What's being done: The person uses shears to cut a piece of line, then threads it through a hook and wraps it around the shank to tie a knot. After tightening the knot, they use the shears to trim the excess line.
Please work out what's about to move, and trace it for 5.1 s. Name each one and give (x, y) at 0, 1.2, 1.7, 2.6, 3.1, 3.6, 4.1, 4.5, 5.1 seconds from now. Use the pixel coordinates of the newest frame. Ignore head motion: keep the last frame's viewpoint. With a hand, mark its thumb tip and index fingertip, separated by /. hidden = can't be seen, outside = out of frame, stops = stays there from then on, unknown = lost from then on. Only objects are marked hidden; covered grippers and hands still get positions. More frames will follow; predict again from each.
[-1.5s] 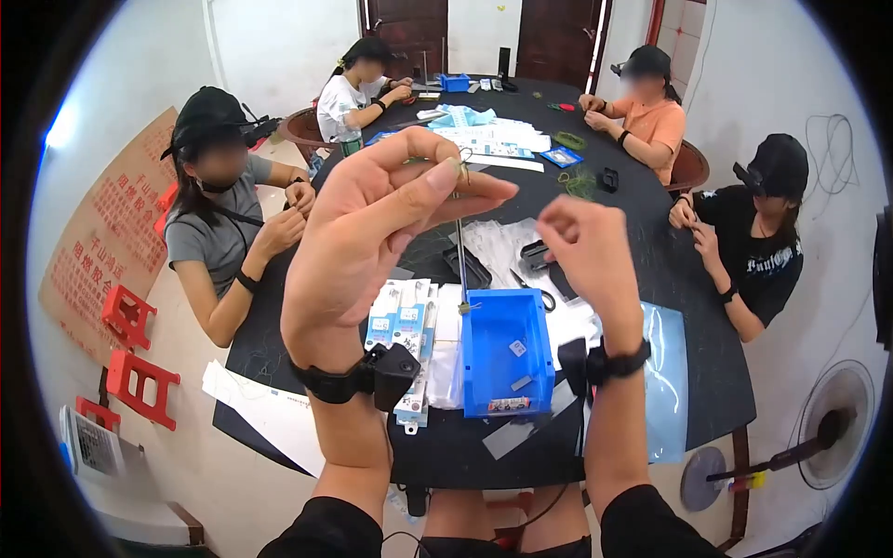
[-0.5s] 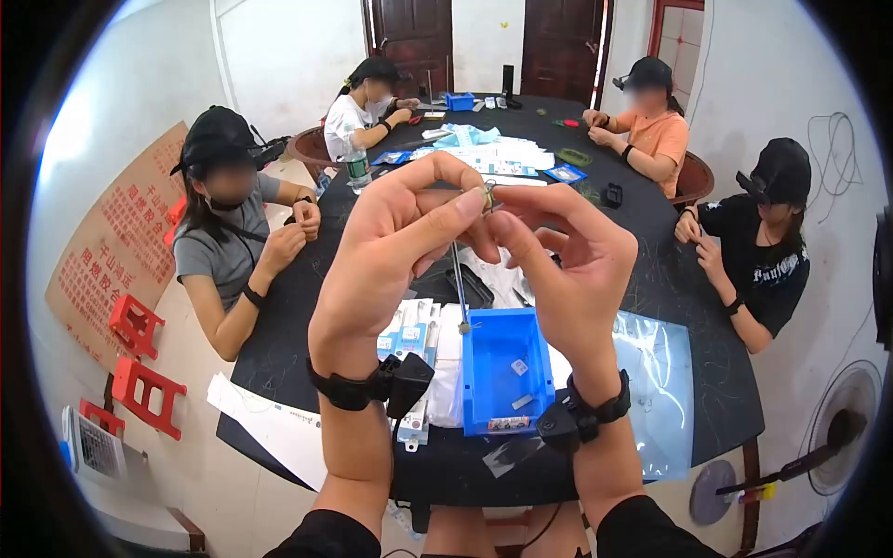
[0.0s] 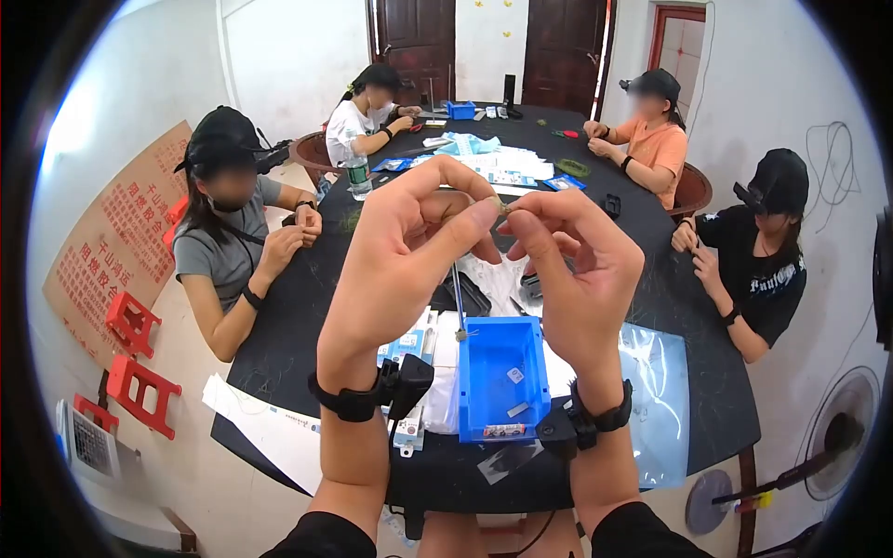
fishing hook with green line: (502, 209) (531, 218) (525, 226) (541, 215) (548, 225) (546, 214) (553, 226) (556, 231) (558, 232)
left hand: (489, 204)/(490, 201) (525, 229)/(518, 218) (512, 240)/(506, 227) (527, 228)/(522, 215) (527, 238)/(530, 221) (537, 216)/(537, 217) (543, 223)/(542, 223) (545, 233)/(541, 230) (543, 235)/(540, 232)
right hand: (514, 223)/(514, 210) (549, 219)/(546, 208) (537, 233)/(540, 220) (557, 221)/(555, 216) (565, 224)/(561, 220) (562, 218)/(563, 211) (562, 223)/(564, 218) (562, 223)/(562, 221) (576, 225)/(563, 221)

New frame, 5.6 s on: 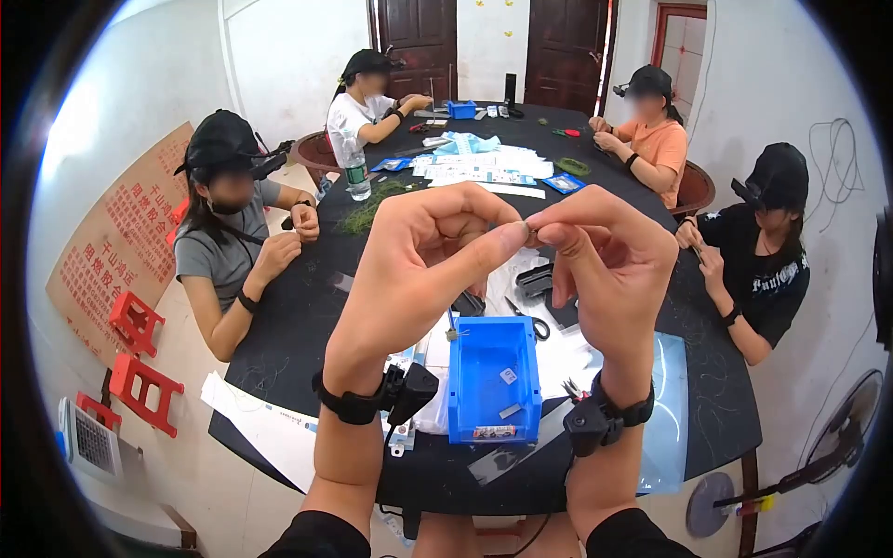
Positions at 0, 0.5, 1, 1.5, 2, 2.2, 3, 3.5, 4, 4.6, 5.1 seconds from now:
fishing hook with green line: (529, 229) (529, 219) (525, 225) (522, 215) (515, 207) (511, 202) (515, 195) (506, 190) (427, 161) (486, 190) (505, 197)
thin metal rod: (453, 309) (453, 309) (453, 309) (453, 309) (453, 309) (453, 309) (453, 309) (453, 309) (453, 309) (482, 258) (490, 268)
left hand: (514, 232)/(515, 230) (512, 224)/(515, 226) (511, 226)/(510, 226) (503, 219)/(503, 219) (504, 213)/(504, 212) (500, 205)/(502, 205) (502, 211)/(500, 204) (488, 207)/(484, 197) (415, 165)/(414, 163) (480, 193)/(480, 181) (495, 204)/(495, 190)
right hand: (546, 220)/(537, 220) (549, 218)/(543, 200) (535, 228)/(534, 214) (533, 222)/(536, 212) (532, 222)/(527, 204) (524, 229)/(522, 202) (539, 215)/(523, 190) (513, 215)/(505, 173) (428, 273)/(442, 242) (488, 234)/(487, 241) (502, 234)/(493, 233)

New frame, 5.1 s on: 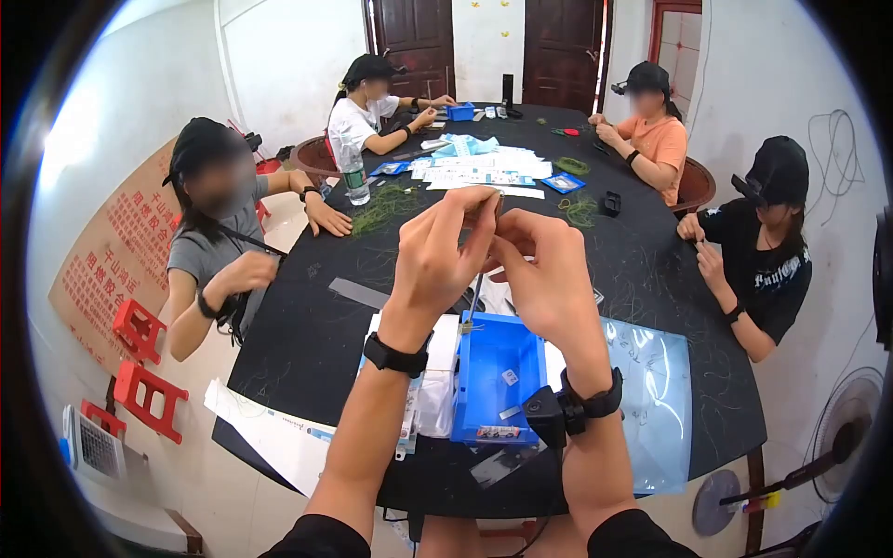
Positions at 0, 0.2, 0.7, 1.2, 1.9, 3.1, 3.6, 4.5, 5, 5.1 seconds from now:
fishing hook with green line: (498, 199) (499, 199) (501, 214) (494, 224) hidden hidden hidden hidden hidden hidden
clear plastic sleeves: hidden hidden hidden hidden hidden (585, 351) (578, 354) (738, 270) (526, 163) (528, 162)
thin metal rod: (483, 272) (484, 272) (485, 272) (480, 262) (451, 279) (452, 283) (451, 280) (446, 287) (449, 258) (448, 258)
left hand: (489, 206)/(488, 192) (490, 206)/(489, 192) (498, 220)/(494, 210) (491, 229)/(481, 231) (463, 242)/(441, 246) (463, 252)/(438, 253) (464, 259)/(442, 257) (463, 264)/(441, 265) (461, 272)/(440, 273) (461, 275)/(440, 272)
right hand: (496, 236)/(488, 235) (498, 237)/(488, 237) (507, 239)/(493, 236) (500, 243)/(490, 240) (568, 241)/(568, 236) (584, 341)/(586, 325) (596, 319)/(600, 315) (698, 248)/(691, 236) (477, 206)/(488, 194) (481, 197)/(490, 186)

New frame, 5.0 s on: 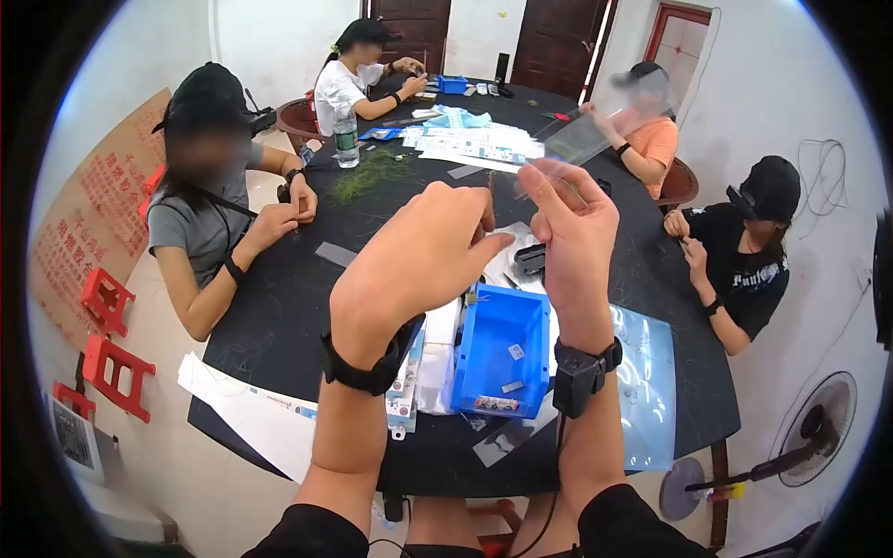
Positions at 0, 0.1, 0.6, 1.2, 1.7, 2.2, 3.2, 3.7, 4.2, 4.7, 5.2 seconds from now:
clear plastic sleeves: (579, 139) (581, 138) (590, 171) (573, 195) (579, 179) (552, 177) (483, 207) (483, 221) (485, 223) (488, 219) (529, 153)
thin metal rod: (488, 223) (488, 223) (493, 221) (496, 229) (496, 232) (486, 240) (488, 234) (487, 239) (486, 238) (492, 230) (492, 247)
left hand: (503, 239)/(475, 239) (503, 242)/(475, 238) (505, 243)/(479, 233) (496, 247)/(484, 235) (499, 252)/(485, 238) (486, 243)/(468, 238) (424, 137)/(406, 157) (485, 197)/(485, 182) (495, 182)/(489, 176) (497, 173)/(490, 170) (521, 125)/(519, 99)
right hand: (527, 173)/(532, 163) (533, 164)/(535, 156) (534, 168)/(524, 166) (531, 161)/(540, 163) (528, 159)/(528, 166) (497, 179)/(504, 165) (476, 262)/(473, 236) (478, 298)/(477, 277) (474, 296)/(479, 277) (494, 274)/(487, 262) (550, 228)/(568, 138)

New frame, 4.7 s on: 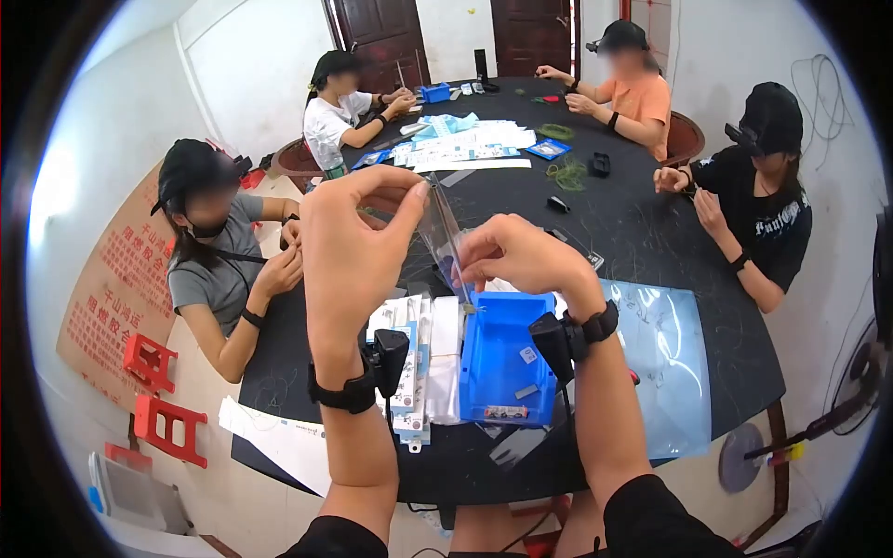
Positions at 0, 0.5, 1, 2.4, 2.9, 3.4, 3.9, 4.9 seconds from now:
fishing hook with green line: hidden (372, 131) (487, 163) hidden hidden hidden hidden hidden
clear plastic sleeves: (444, 230) (433, 162) (523, 224) hidden hidden hidden (568, 285) hidden
red-handled pliers: (632, 375) (632, 375) (632, 375) (632, 375) (632, 375) (632, 375) (632, 375) (587, 341)
thin metal rod: (451, 240) (461, 265) stops
left hand: (419, 189)/(417, 187) (359, 156)/(363, 127) (448, 173)/(444, 148) (343, 175)/(354, 171) (332, 163)/(351, 167) (516, 389)/(566, 350) (474, 305)/(525, 267) (482, 301)/(521, 272)
right hand: (466, 282)/(459, 271) (460, 236)/(456, 136) (516, 212)/(502, 176) (442, 385)/(419, 356) (419, 400)/(415, 386) (542, 394)/(536, 381) (625, 322)/(638, 297) (579, 353)/(591, 340)

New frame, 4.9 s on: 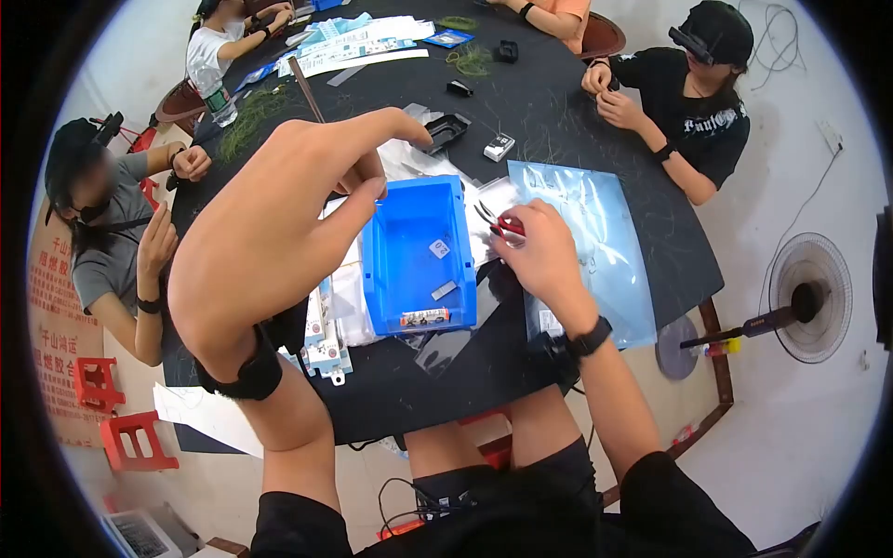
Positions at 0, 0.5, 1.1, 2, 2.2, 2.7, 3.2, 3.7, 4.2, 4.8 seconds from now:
left hand: (364, 182)/(412, 138) (365, 181)/(406, 130) (386, 175)/(418, 137) (508, 168)/(531, 116) (574, 465)/(610, 413) (503, 501)/(510, 490) (510, 512)/(515, 501) (520, 517)/(528, 506) (525, 511)/(533, 500) (661, 523)/(702, 503)
right hand: (498, 241)/(510, 225) (631, 270)/(633, 259) (602, 306)/(608, 289) (599, 364)/(606, 351) (597, 347)/(606, 344) (648, 325)/(650, 322) (689, 310)/(685, 304) (697, 302)/(692, 294) (697, 271)/(696, 268) (745, 426)/(750, 414)

